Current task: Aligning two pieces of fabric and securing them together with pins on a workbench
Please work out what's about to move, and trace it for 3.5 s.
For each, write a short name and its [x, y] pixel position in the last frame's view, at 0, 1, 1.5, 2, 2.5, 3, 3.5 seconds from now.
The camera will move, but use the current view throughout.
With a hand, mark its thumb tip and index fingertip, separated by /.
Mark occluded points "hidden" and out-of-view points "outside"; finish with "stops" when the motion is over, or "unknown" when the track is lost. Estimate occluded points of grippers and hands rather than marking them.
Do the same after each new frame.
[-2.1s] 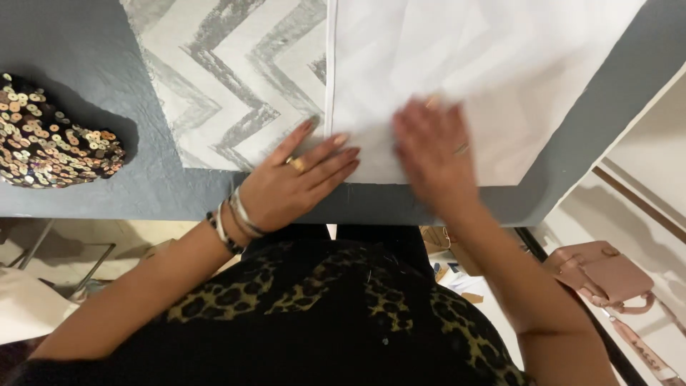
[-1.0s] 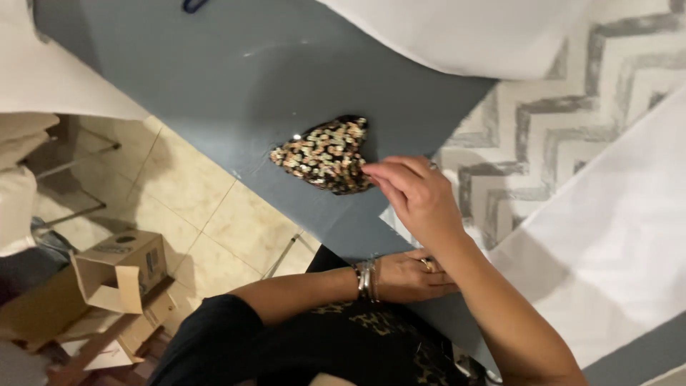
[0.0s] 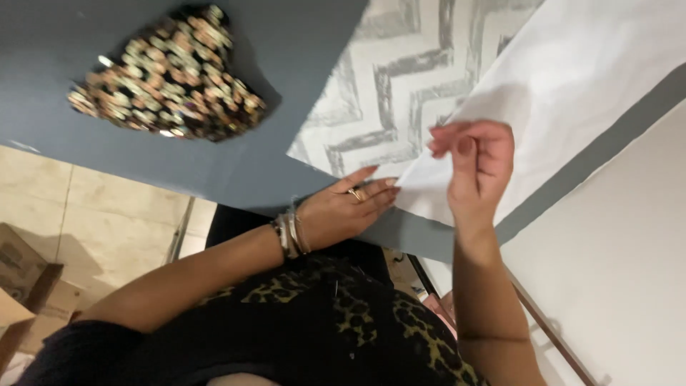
white hemmed fabric panel: [552, 96] [504, 118] [504, 110] [499, 109] [494, 109] [490, 105] [518, 62]
grey chevron-patterned fabric: [402, 80] [377, 128] [369, 132] [366, 136] [370, 140] [366, 136] outside
thin silver pin: [454, 142] [422, 181] [416, 191] [409, 194] [417, 184] [414, 187] hidden
left hand: [381, 205]/[396, 198] [398, 208]/[378, 197] [388, 196]/[374, 199] [391, 199]/[381, 210] [399, 204]/[392, 212] [392, 202]/[391, 209] [382, 210]/[377, 211]
right hand: [457, 136]/[456, 131] [437, 183]/[429, 179] [433, 189]/[432, 191] [420, 193]/[422, 192] [429, 190]/[426, 188] [425, 190]/[423, 182] [399, 211]/[414, 181]

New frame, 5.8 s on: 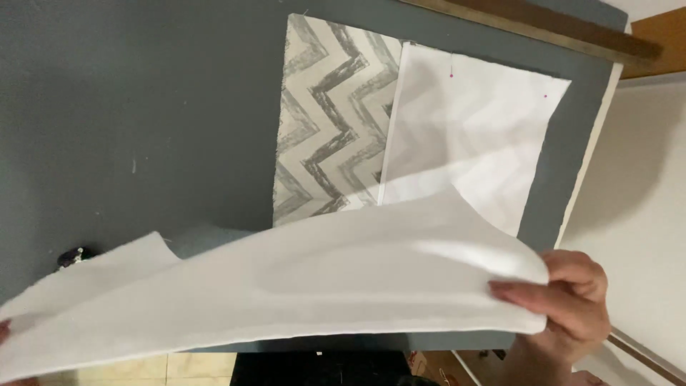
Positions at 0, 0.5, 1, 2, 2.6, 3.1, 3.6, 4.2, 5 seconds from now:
white hemmed fabric panel: [311, 279] [312, 200] [324, 177] [341, 224] [345, 179] [354, 181] [348, 177] stops
right hand: [496, 313]/[510, 290] [368, 346]/[366, 347] [371, 292]/[367, 268] [406, 216]/[414, 195] [413, 132]/[418, 112] [418, 137]/[428, 118] [427, 116]/[428, 98] [416, 124]/[423, 103] [419, 121]/[424, 100]

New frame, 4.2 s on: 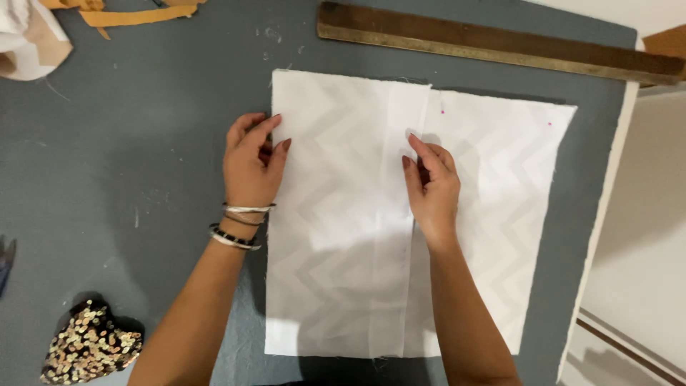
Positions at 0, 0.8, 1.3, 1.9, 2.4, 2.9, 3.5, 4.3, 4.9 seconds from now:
white hemmed fabric panel: [343, 212] [343, 215] [342, 240] [351, 256] [338, 217] [336, 217] [336, 217] [335, 213] [334, 227]
pink-headed pin: [443, 110] [443, 110] [443, 110] [443, 110] [443, 110] [443, 110] [440, 111] [410, 132] [410, 144]
left hand: [284, 143]/[278, 119] [399, 147]/[409, 114] unknown
right hand: [407, 161]/[411, 140] [408, 158]/[411, 137] [403, 228]/[415, 212] [388, 329]/[398, 337] [383, 333]/[392, 336] [436, 248]/[443, 247] [442, 113]/[445, 118] [417, 124]/[414, 126] [419, 120]/[424, 137]

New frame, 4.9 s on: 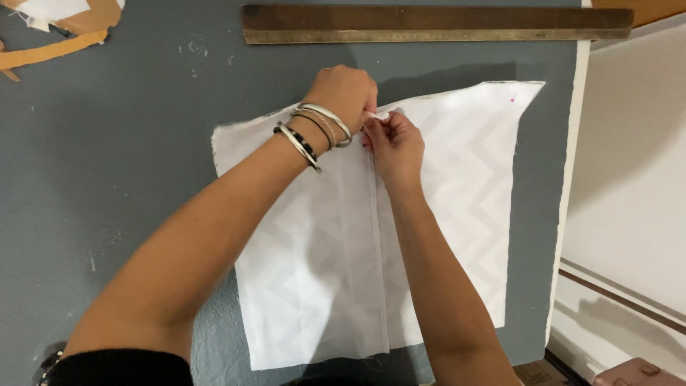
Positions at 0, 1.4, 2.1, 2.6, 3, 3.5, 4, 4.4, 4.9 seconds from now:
white hemmed fabric panel: [450, 220] [472, 196] stops
pink-headed pin: [364, 143] hidden [367, 109] stops
left hand: [354, 114]/[361, 118] [322, 170]/[306, 115] [266, 280]/[255, 248] outside/[257, 357] outside/[253, 378] outside outside outside outside
right hand: [368, 118]/[376, 134] [352, 128]/[354, 105] [290, 186]/[273, 167] [244, 244]/[236, 203] outside/[265, 381] [285, 373]/[267, 351] [271, 337]/[262, 336] [256, 352]/[242, 350] [208, 385]/[198, 378]

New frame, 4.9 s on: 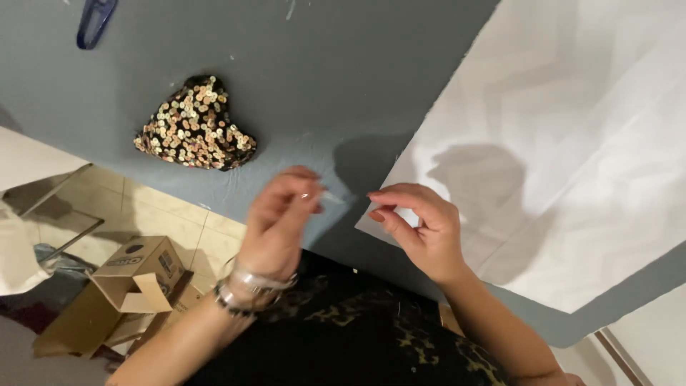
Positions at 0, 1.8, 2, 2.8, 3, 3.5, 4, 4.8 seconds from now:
white hemmed fabric panel: [525, 118] [525, 118] [525, 118] [535, 97] [531, 99] [537, 92] [539, 84] [529, 93]
thin silver pin: [330, 196] [531, 171] [564, 146] [599, 17] [596, 19] [509, 54] [501, 52] [502, 53]
right hand: [374, 210]/[373, 198] [548, 176]/[535, 171] [583, 145]/[568, 137] [627, 16]/[620, 7] [615, 21]/[620, 0] [526, 56]/[523, 46] [518, 61]/[514, 53] [511, 53]/[529, 39]

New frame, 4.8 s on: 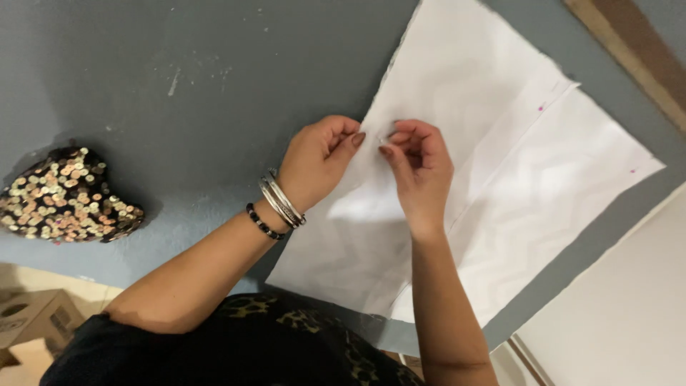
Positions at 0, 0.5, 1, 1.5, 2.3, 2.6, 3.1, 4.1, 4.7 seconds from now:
white hemmed fabric panel: [413, 161] [397, 174] [393, 203] [378, 222] [379, 229] [381, 229] [385, 225] [386, 212] [384, 210]
thin silver pin: hidden hidden hidden hidden hidden hidden [338, 326] [311, 265] [309, 266]
left hand: [360, 141]/[365, 136] [292, 250]/[294, 244] [295, 255]/[297, 241] [301, 254]/[298, 237] [303, 253]/[297, 238] [305, 252]/[300, 239] [306, 252]/[302, 239] [299, 264]/[296, 253] [299, 266]/[300, 257]
right hand: [385, 139]/[399, 128] [368, 164]/[377, 152] [430, 288]/[438, 279] [403, 285]/[411, 286] [433, 371]/outside [403, 359]/[409, 371] [343, 349]/[365, 364] [329, 273]/[317, 273] [315, 263]/[313, 262]

